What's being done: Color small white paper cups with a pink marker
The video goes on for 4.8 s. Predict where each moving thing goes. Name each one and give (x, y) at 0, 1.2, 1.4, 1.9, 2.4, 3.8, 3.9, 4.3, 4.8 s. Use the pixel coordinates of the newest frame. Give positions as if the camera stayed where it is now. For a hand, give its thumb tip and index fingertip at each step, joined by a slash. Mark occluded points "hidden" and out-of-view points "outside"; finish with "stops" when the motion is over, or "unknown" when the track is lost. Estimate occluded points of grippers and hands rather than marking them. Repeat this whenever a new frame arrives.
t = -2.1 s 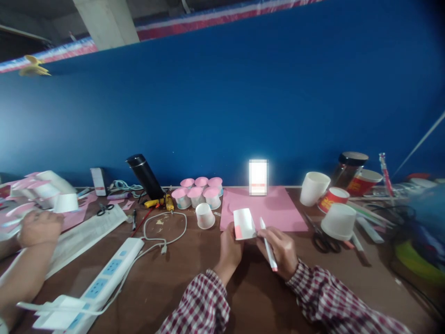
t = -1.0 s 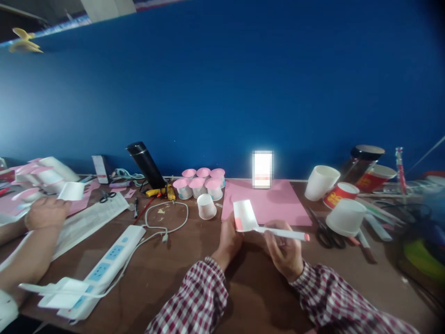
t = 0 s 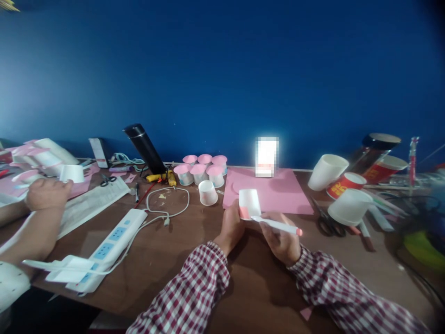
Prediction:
pink marker with white barrel: (277, 225) (276, 224) (277, 224) (278, 224) (279, 222) (282, 219) stops
right hand: (263, 222)/(261, 219) (262, 222)/(260, 222) (263, 222)/(261, 222) (263, 222)/(261, 220) (264, 220)/(262, 221) (268, 217)/(266, 219) stops

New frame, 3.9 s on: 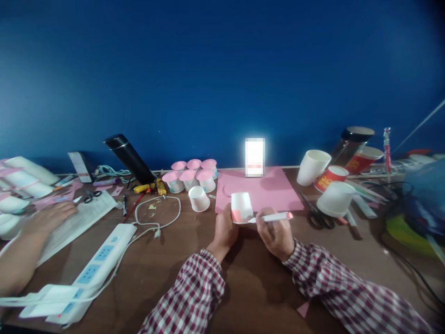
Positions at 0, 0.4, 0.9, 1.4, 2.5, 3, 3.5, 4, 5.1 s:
small white paper cup with pink coloring: (241, 207) (242, 207) (241, 207) (241, 208) (241, 208) (239, 208) (240, 208) (239, 208) (247, 216)
left hand: (246, 213)/(241, 209) (245, 212)/(241, 211) (244, 212)/(242, 211) (245, 211)/(243, 210) (242, 211)/(243, 211) (241, 211)/(243, 212) (245, 212)/(245, 213) (243, 210)/(245, 212) (254, 221)/(256, 234)
right hand: (259, 218)/(257, 220) (260, 217)/(257, 219) (260, 216)/(258, 218) (261, 215)/(259, 218) (263, 214)/(262, 217) (261, 213)/(262, 218) (263, 212)/(263, 216) (262, 211)/(262, 216) (259, 211)/(253, 202)

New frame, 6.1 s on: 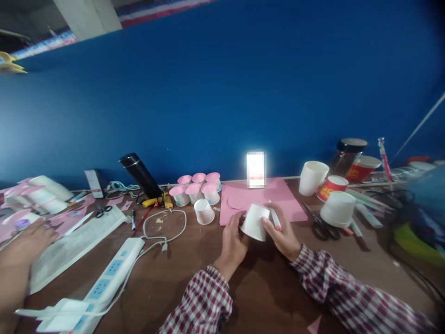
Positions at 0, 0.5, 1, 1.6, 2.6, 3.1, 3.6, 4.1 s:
small white paper cup with pink coloring: (256, 222) (254, 227) (254, 228) (253, 228) (248, 222) (247, 221) stops
pink marker with white barrel: (275, 218) (272, 221) (271, 223) (271, 222) (286, 219) (278, 232) (275, 234) (274, 234)
left hand: (251, 229)/(247, 212) (248, 229)/(251, 218) (248, 227)/(248, 214) (249, 227)/(249, 215) (240, 228)/(241, 213) stops
right hand: (263, 216)/(265, 206) (259, 221)/(261, 210) (259, 222)/(260, 211) (259, 222)/(261, 209) (274, 215)/(267, 209) (263, 230)/(260, 231) (259, 233)/(257, 229) (259, 235)/(257, 231)

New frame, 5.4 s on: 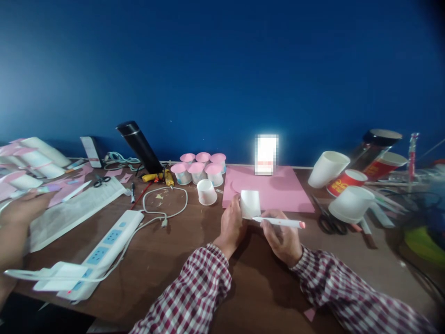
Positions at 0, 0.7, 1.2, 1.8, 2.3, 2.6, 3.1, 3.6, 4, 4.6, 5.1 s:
pink marker with white barrel: (280, 222) (280, 221) (279, 221) (281, 220) (280, 219) (279, 219) (280, 217) (281, 216) (281, 214) stops

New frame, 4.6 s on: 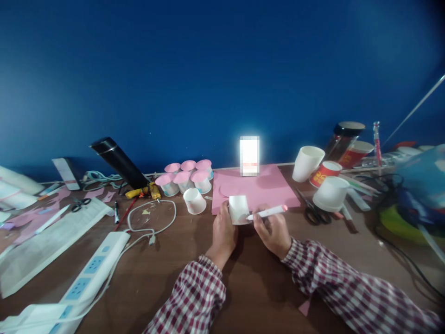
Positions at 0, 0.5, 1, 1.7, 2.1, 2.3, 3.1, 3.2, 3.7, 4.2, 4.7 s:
pink marker with white barrel: (268, 212) (267, 211) (268, 210) (269, 209) (268, 207) (266, 207) (264, 220) stops
left hand: (237, 214)/(230, 202) (235, 215)/(230, 202) (234, 216)/(230, 204) (239, 214)/(232, 204) (239, 214)/(231, 204) (239, 214)/(231, 204) (237, 208)/(238, 201) (238, 209)/(240, 204) (238, 215)/(230, 196) stops
right hand: (255, 215)/(254, 218) (254, 215)/(253, 219) (255, 214)/(255, 217) (256, 213)/(255, 216) (257, 212)/(257, 217) (256, 211)/(257, 219) (249, 218)/(251, 207) (251, 218)/(251, 209) (256, 214)/(255, 206) (256, 215)/(250, 209) (252, 216)/(251, 206)

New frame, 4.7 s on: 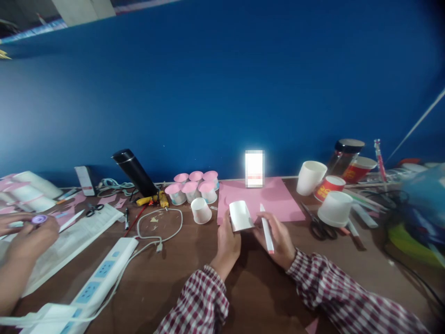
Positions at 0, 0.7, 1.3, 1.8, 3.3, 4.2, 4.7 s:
small white paper cup with pink coloring: (241, 216) (242, 217) (246, 219) stops
pink marker with white barrel: (267, 230) (272, 235) (281, 224) (274, 227) (273, 224) stops
right hand: (257, 228)/(256, 217) (262, 225)/(258, 219) (264, 225)/(260, 224) (260, 230)/(256, 233) (259, 228)/(255, 232) stops

